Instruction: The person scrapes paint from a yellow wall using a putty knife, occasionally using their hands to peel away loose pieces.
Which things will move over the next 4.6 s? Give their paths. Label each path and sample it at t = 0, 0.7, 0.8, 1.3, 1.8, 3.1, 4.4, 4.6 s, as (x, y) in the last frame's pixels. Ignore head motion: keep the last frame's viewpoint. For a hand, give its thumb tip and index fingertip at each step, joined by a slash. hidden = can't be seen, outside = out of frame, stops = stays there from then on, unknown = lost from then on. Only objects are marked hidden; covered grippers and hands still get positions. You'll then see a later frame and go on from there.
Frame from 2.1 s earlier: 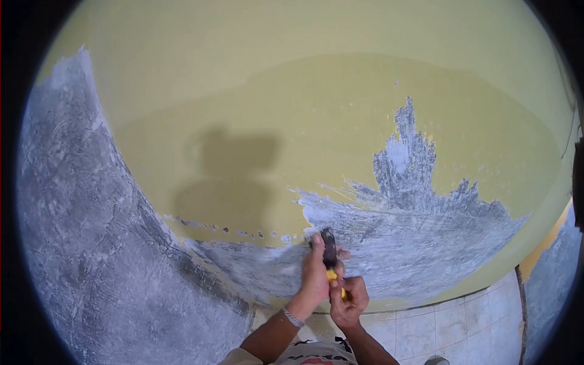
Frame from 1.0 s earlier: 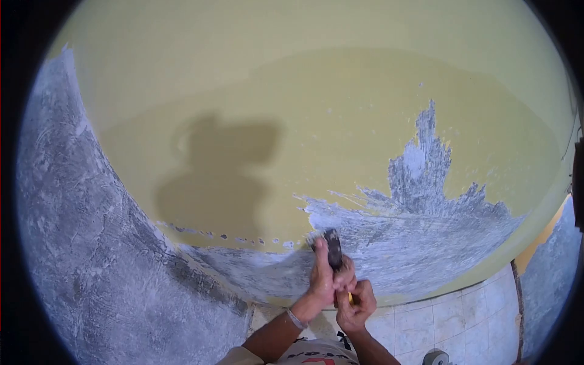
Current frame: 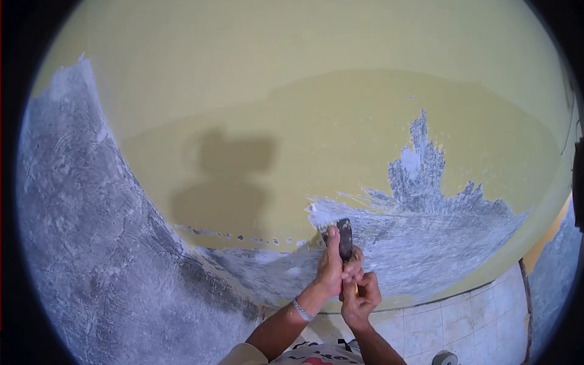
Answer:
putty knife with yellow handle: (346, 255) (344, 276) (341, 268) (341, 261) (335, 246) (379, 307) (338, 272) (336, 271)
left hand: (328, 224)/(347, 264) (328, 253)/(346, 284) (322, 245)/(343, 276) (321, 236)/(341, 270) (310, 218)/(335, 256) (266, 313)/(267, 308) (323, 254)/(342, 271) (322, 253)/(340, 266)
right hand: (346, 274)/(351, 278) (347, 291)/(351, 297) (348, 284)/(352, 289) (345, 279)/(351, 283) (341, 267)/(348, 275) (381, 322)/(384, 319) (344, 289)/(347, 289) (342, 288)/(346, 289)

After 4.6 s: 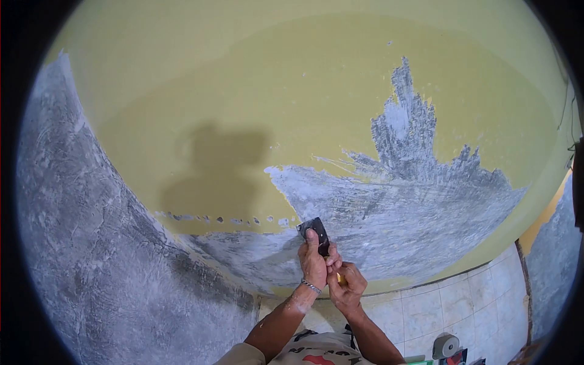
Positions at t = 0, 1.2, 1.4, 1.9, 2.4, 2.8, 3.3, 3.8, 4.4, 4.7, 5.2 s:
putty knife with yellow handle: (324, 251) (317, 245) (315, 243) (305, 231) (304, 219) (313, 248) (308, 244) (303, 241) (281, 206) (309, 249) (313, 256)
left hand: (307, 231)/(328, 246) (295, 215)/(325, 249) (291, 211)/(324, 241) (276, 192)/(311, 228) (274, 188)/(310, 224) (292, 228)/(320, 254) (285, 215)/(314, 248) (277, 206)/(307, 242) (250, 170)/(288, 211) (287, 224)/(316, 251) (288, 229)/(312, 258)
right hand: (332, 270)/(336, 271) (322, 264)/(327, 266) (318, 262)/(324, 265) (309, 249)/(314, 257) (312, 245)/(318, 251) (322, 271)/(325, 273) (315, 266)/(319, 270) (306, 262)/(312, 266) (292, 235)/(298, 242) (314, 269)/(319, 274) (318, 273)/(322, 271)

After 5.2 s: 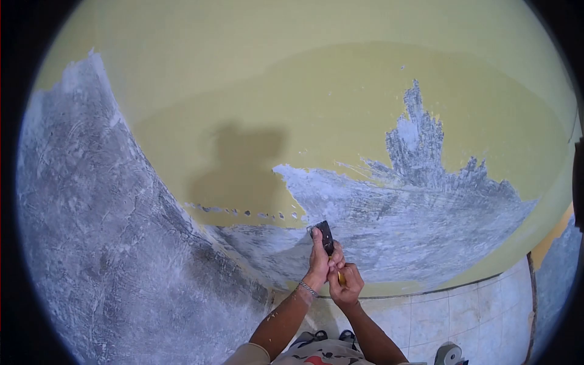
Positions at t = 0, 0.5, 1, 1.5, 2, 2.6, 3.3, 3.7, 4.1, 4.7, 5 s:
putty knife with yellow handle: (329, 250) (327, 249) (323, 240) (318, 240) (302, 218) (323, 250) (324, 252) (319, 243) (316, 243) (304, 239) (299, 231)
left hand: (309, 224)/(329, 252) (310, 225)/(334, 250) (306, 216)/(328, 246) (298, 208)/(321, 239) (278, 184)/(305, 221) (305, 223)/(325, 252) (309, 228)/(327, 255) (302, 220)/(320, 252) (299, 214)/(316, 248) (286, 205)/(307, 240) (281, 194)/(304, 230)
right hand: (333, 267)/(336, 265) (329, 268)/(333, 271) (328, 261)/(331, 262) (321, 258)/(323, 260) (308, 241)/(313, 252) (325, 265)/(329, 268) (326, 271)/(329, 274) (323, 263)/(326, 266) (320, 263)/(324, 269) (307, 247)/(311, 256) (303, 247)/(308, 256)

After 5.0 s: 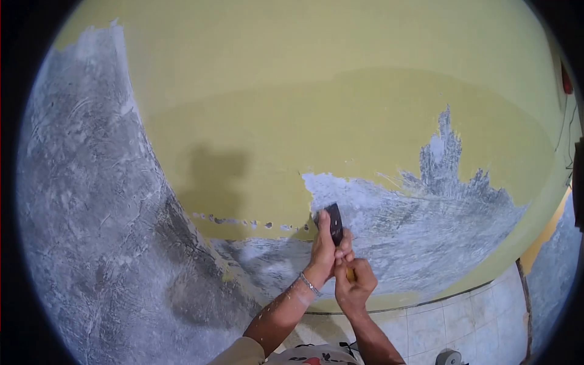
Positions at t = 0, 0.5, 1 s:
putty knife with yellow handle: (337, 240) (329, 217) (341, 266)
left hand: (318, 203)/(340, 238) (309, 185)/(332, 223) (325, 241)/(344, 266)
right hand: (341, 255)/(345, 263) (336, 243)/(340, 249) (343, 282)/(347, 282)

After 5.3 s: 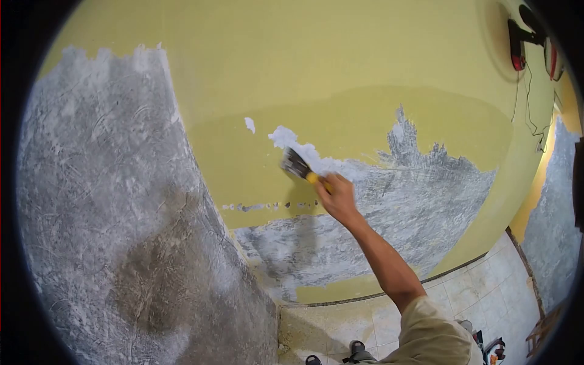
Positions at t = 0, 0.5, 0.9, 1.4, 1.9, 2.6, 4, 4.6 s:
putty knife with yellow handle: hidden hidden hidden (317, 148) (360, 249) (343, 232) (338, 220) (336, 230)

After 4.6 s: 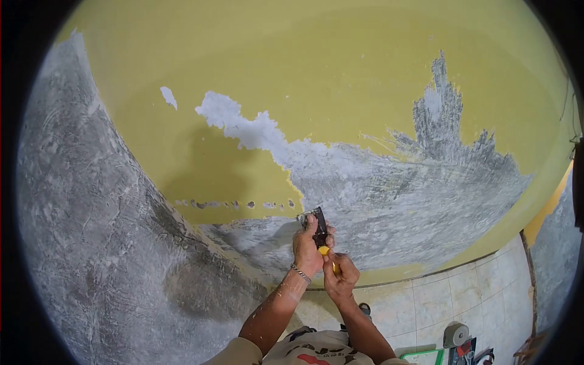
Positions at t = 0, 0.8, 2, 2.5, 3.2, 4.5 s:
putty knife with yellow handle: (321, 242) (321, 244) (319, 235) (317, 231) (312, 230) (312, 230)
left hand: (311, 222)/(327, 231) (307, 216)/(324, 226) (306, 202)/(323, 212) (303, 196)/(322, 207) (297, 193)/(314, 202) (292, 198)/(318, 211)
right hand: (329, 262)/(331, 262) (328, 257)/(331, 257) (325, 247)/(328, 251) (326, 247)/(329, 252) (318, 246)/(323, 251) (317, 245)/(321, 250)

